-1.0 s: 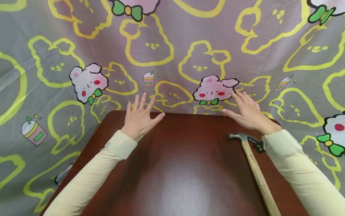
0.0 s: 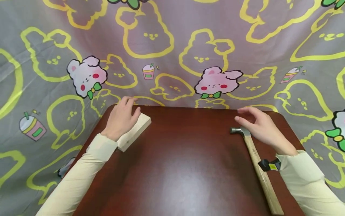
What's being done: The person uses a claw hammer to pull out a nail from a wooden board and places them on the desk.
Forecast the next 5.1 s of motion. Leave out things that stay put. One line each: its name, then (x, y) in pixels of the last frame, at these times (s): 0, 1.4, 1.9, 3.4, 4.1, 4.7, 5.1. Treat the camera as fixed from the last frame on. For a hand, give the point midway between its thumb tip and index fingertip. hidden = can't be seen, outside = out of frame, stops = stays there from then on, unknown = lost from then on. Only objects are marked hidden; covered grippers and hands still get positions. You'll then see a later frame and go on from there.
pale wooden board: (133, 130) (136, 129) (136, 128) (162, 135) (180, 140) stops
thin metal nail: hidden (132, 118) (132, 118) (164, 126) (184, 132) stops
left hand: (137, 105) (125, 135) (126, 136) (152, 139) (169, 142) stops
right hand: (237, 115) (252, 164) (252, 164) (252, 164) (252, 164) (251, 164) (258, 164)

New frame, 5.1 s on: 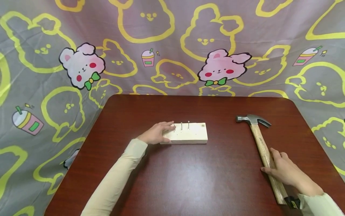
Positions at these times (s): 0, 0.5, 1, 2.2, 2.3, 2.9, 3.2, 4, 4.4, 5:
claw hammer with wooden handle: (262, 146) (263, 147) (261, 147) (259, 147) (259, 147) (259, 142) (253, 139) (231, 144) (219, 150) (214, 152)
left hand: (173, 135) (172, 135) (173, 135) (173, 135) (173, 135) (171, 129) (167, 116) (199, 127) (210, 125) (207, 125)
right hand: (266, 156) (271, 172) (261, 169) (254, 170) (254, 170) (256, 169) (250, 169) (236, 180) (226, 185) (224, 186)

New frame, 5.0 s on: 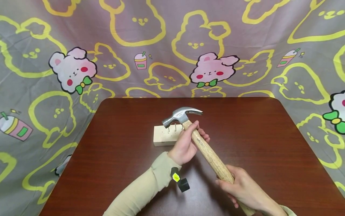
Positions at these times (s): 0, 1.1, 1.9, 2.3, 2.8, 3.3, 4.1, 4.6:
claw hammer with wooden handle: (207, 151) (201, 154) (204, 144) (205, 142) (215, 140) (239, 135) (256, 136) (247, 126)
left hand: (200, 125) (188, 128) (185, 121) (184, 123) (193, 123) (212, 148) (162, 136) (166, 135)
right hand: (218, 184) (223, 168) (224, 156) (239, 149) (254, 144) (287, 135) (308, 131) (271, 111)

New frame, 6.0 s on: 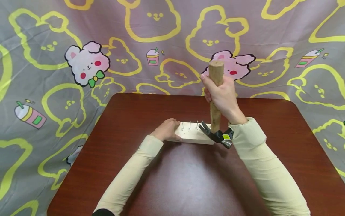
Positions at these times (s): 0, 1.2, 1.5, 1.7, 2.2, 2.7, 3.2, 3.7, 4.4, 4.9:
claw hammer with wooden handle: (216, 105) (210, 101) (213, 102) (214, 102) (220, 103) (221, 104) (222, 104) (228, 105) (233, 107) (235, 109)
right hand: (203, 81) (202, 76) (207, 77) (210, 78) (219, 80) (221, 82) (222, 82) (236, 83) (244, 83) (247, 87)

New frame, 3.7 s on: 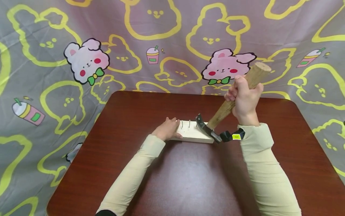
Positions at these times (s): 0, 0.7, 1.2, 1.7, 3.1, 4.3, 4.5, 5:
claw hammer with wooden handle: (228, 105) (233, 106) (235, 109) (238, 112) (250, 128) (250, 132) (248, 132) (245, 132)
thin metal nail: (197, 124) (198, 124) (198, 125) (200, 125) (197, 133) (196, 136) (196, 137) (192, 133)
left hand: (181, 129) (181, 130) (181, 129) (181, 129) (190, 132) (196, 141) (196, 140) (190, 138)
right hand: (236, 82) (245, 83) (247, 87) (253, 92) (279, 109) (276, 112) (274, 111) (267, 110)

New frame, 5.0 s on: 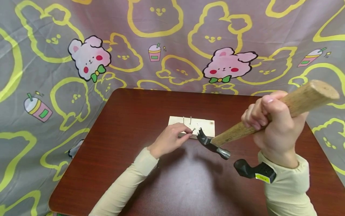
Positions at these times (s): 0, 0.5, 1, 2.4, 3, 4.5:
claw hammer with wooden handle: (245, 128) (243, 128) (243, 126) (241, 125) (224, 112) (208, 101)
thin metal nail: (193, 130) (168, 127) (156, 132) (155, 134) hidden (155, 134)
left hand: (191, 135) (166, 134) (155, 136) (156, 136) (178, 125) (183, 128)
right hand: (267, 106) (261, 105) (259, 102) (255, 101) (221, 91) (198, 81)

